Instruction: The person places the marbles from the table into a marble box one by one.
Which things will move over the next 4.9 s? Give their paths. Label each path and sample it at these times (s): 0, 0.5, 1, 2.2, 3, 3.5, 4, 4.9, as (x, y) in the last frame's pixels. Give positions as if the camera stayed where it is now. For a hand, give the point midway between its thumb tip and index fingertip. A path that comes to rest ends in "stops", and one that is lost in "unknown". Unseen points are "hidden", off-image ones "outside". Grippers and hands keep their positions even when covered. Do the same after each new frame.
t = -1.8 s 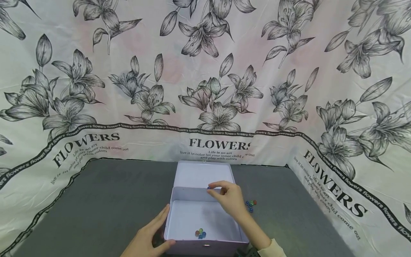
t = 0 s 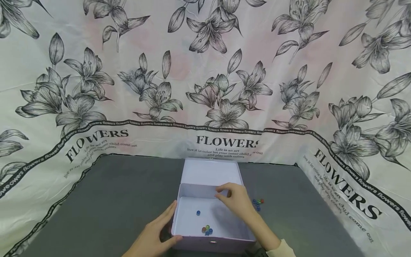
blue glass marble: (258, 209) (258, 209) (258, 209) (259, 207) (258, 203) (255, 192) (238, 182) (213, 184)
right hand: (219, 193) (245, 184) (262, 189) (261, 207) (260, 202) (256, 191) (241, 182) (215, 185)

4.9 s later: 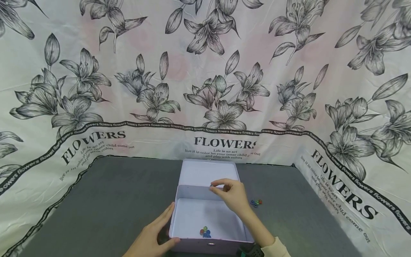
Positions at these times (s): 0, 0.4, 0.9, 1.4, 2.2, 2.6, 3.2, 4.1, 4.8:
blue glass marble: (211, 186) (209, 200) (208, 210) (208, 210) (202, 222) stops
right hand: (213, 186) (211, 198) (211, 209) (211, 205) (218, 188) (238, 186) (266, 194) (262, 201) (262, 200)

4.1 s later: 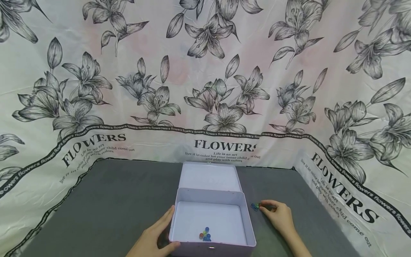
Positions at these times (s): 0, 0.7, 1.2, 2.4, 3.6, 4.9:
red glass marble: (260, 205) (259, 205) (260, 201) (247, 186) (210, 187) (197, 225)
right hand: (262, 204) (262, 203) (264, 200) (250, 187) (214, 187) (214, 204)

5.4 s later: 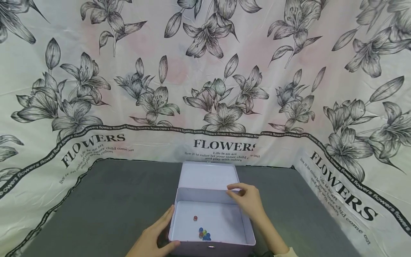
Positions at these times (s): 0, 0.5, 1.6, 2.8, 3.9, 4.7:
blue glass marble: (253, 205) (253, 205) (252, 203) (251, 191) (214, 188) (205, 203)
right hand: (230, 189) (250, 186) (254, 201) (253, 190) (217, 188) (210, 202)

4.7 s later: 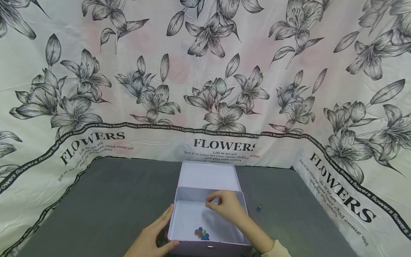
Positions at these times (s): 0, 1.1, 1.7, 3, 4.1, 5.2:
blue glass marble: (207, 203) (202, 226) stops
green glass marble: (260, 206) (260, 206) hidden (260, 206) (259, 206) (260, 197)
right hand: (209, 202) (212, 203) (228, 188) (263, 202) (261, 205) (262, 196)

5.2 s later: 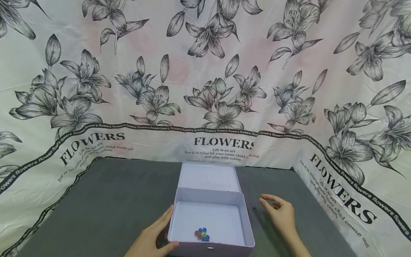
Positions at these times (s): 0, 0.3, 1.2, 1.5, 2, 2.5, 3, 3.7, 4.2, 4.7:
green glass marble: (261, 198) (258, 196) (230, 193) (223, 190) (210, 183) (206, 195) (204, 211) (195, 226) stops
right hand: (262, 197) (260, 195) (232, 191) (225, 188) (212, 181) (208, 195) (208, 209) (212, 203) (224, 192) (253, 192)

